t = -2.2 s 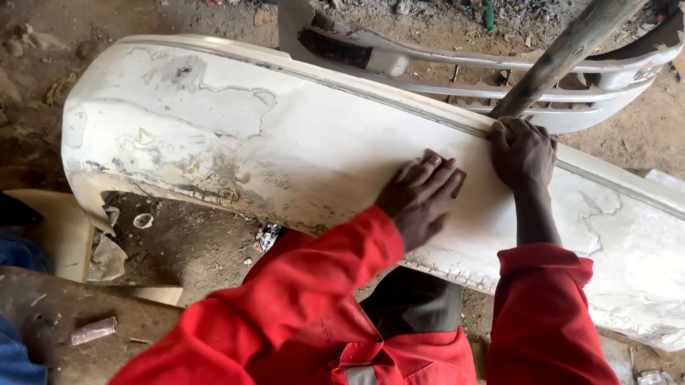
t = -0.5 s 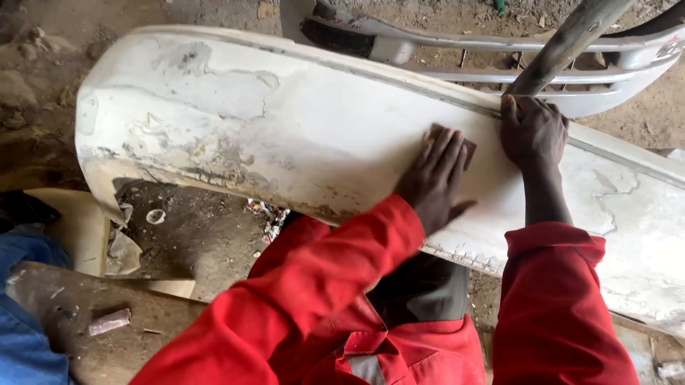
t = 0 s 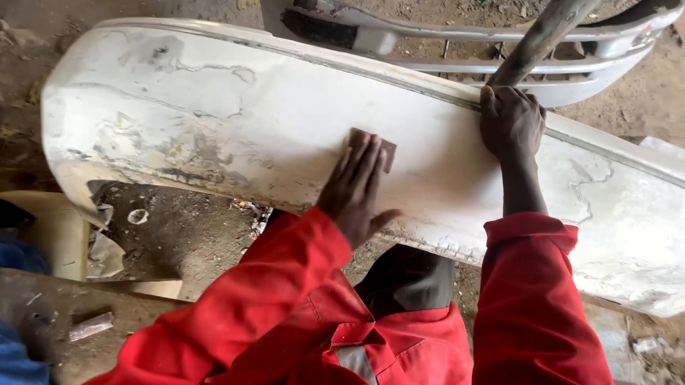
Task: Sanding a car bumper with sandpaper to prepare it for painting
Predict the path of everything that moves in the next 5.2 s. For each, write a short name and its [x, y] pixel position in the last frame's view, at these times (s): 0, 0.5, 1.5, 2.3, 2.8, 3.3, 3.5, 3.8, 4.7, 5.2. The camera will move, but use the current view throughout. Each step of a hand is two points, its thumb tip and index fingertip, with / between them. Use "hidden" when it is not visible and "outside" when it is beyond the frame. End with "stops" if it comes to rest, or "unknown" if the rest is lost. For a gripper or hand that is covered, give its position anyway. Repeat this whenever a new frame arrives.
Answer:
small reddish-brown sandpaper piece: [371, 150] [370, 146] [283, 125] [311, 161] [247, 145] [330, 192] [304, 184] [273, 178] [366, 198] [393, 204]
left hand: [403, 206]/[381, 144] [399, 202]/[372, 141] [331, 174]/[291, 130] [341, 212]/[307, 166] [288, 179]/[246, 145] [349, 240]/[327, 192] [323, 230]/[299, 184] [301, 218]/[268, 176] [370, 241]/[360, 198] [387, 250]/[386, 209]

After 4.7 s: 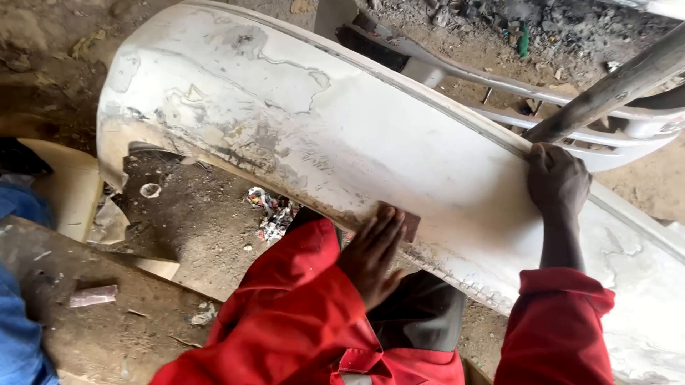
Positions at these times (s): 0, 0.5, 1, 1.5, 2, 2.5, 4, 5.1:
small reddish-brown sandpaper piece: [397, 221] [423, 233] [380, 218] [441, 256] [483, 261] [413, 230] [460, 249] [442, 242]
left hand: [406, 266]/[404, 222] [418, 279]/[430, 238] [400, 271]/[404, 229] [429, 306]/[454, 266] [471, 294]/[485, 270] [424, 279]/[430, 239] [388, 82]/[382, 41] unknown
right hand: [540, 144]/[539, 145] [541, 143]/[539, 143] [533, 145]/[536, 145] [536, 146]/[538, 145] [538, 143]/[538, 145] [536, 141]/[535, 143] [541, 142]/[540, 141] [431, 253]/[467, 236]

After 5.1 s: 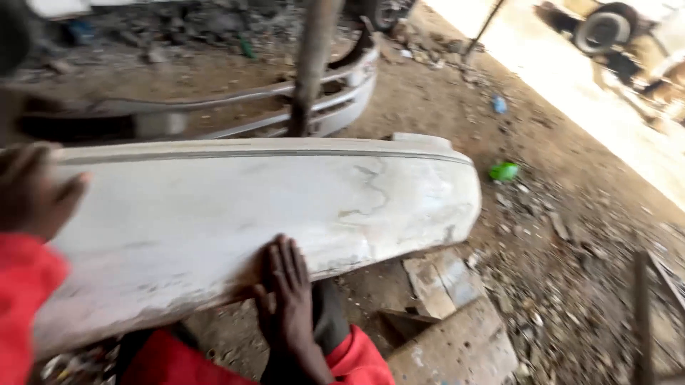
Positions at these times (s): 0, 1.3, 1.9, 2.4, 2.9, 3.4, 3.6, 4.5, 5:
small reddish-brown sandpaper piece: [276, 257] [260, 196] [273, 175] [211, 203] [195, 212] [194, 223] [253, 198] [339, 170] [331, 172]
right hand: [255, 286]/[272, 249] [219, 235]/[227, 196] [228, 215]/[241, 179] [166, 257]/[174, 205] [144, 269]/[150, 213] [146, 275]/[156, 223] [216, 243]/[217, 204] [318, 184]/[329, 162] [309, 192]/[316, 166]

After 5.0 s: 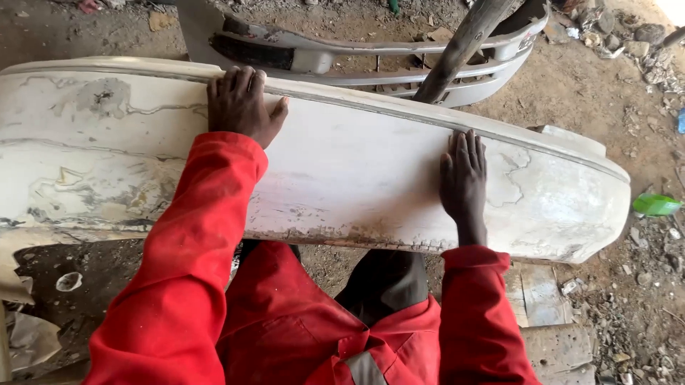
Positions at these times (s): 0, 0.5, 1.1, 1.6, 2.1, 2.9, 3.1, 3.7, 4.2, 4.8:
small reddish-brown sandpaper piece: [459, 145] [458, 143] [421, 133] [407, 128] [422, 136] [343, 167] [357, 145] [336, 116] [337, 123] [333, 124]
right hand: [442, 159]/[458, 135] [438, 155]/[452, 132] [401, 148]/[417, 123] [384, 144]/[399, 119] [402, 149]/[414, 124] [316, 195]/[336, 153] [337, 172]/[349, 136] [309, 139]/[324, 106] [306, 151]/[323, 113] [304, 154]/[322, 115]

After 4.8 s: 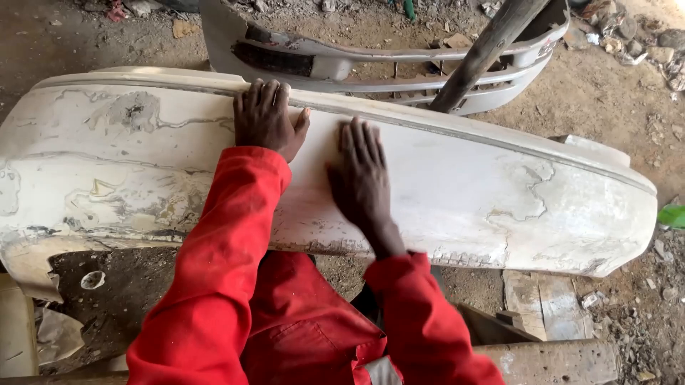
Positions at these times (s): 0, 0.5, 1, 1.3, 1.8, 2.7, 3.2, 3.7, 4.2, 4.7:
small reddish-brown sandpaper piece: [354, 136] [374, 134] [392, 131] [358, 122] [364, 124] [374, 126] [372, 125] [363, 126] [365, 132] [366, 134]
left hand: [304, 111]/[285, 89] [310, 110]/[287, 88] [309, 113]/[287, 90] [305, 109]/[288, 90] [302, 101]/[275, 77] [295, 97]/[274, 64] [285, 91]/[264, 57] [302, 114]/[279, 72] [300, 117]/[282, 89] [300, 117]/[284, 89]
right hand: [325, 165]/[344, 127] [354, 153]/[366, 125] [372, 143]/[377, 127] [341, 138]/[342, 123] [298, 137]/[302, 106] [363, 140]/[365, 119] [366, 141]/[366, 118] [355, 138]/[351, 125] [370, 147]/[359, 122] [366, 151]/[363, 126]

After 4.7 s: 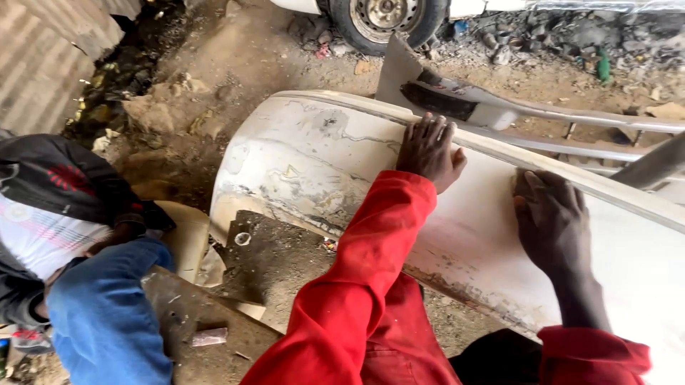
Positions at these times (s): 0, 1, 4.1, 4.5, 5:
small reddish-brown sandpaper piece: [528, 184] [535, 186] [509, 172] [538, 188] [582, 212]
left hand: [458, 152]/[451, 125] [466, 151]/[456, 123] [467, 135]/[452, 117] [447, 112]/[429, 83] [435, 110]/[424, 87]
right hand: [522, 200]/[528, 175] [528, 201]/[536, 172] [505, 191]/[507, 165] [445, 168]/[445, 163] [434, 157]/[434, 149]

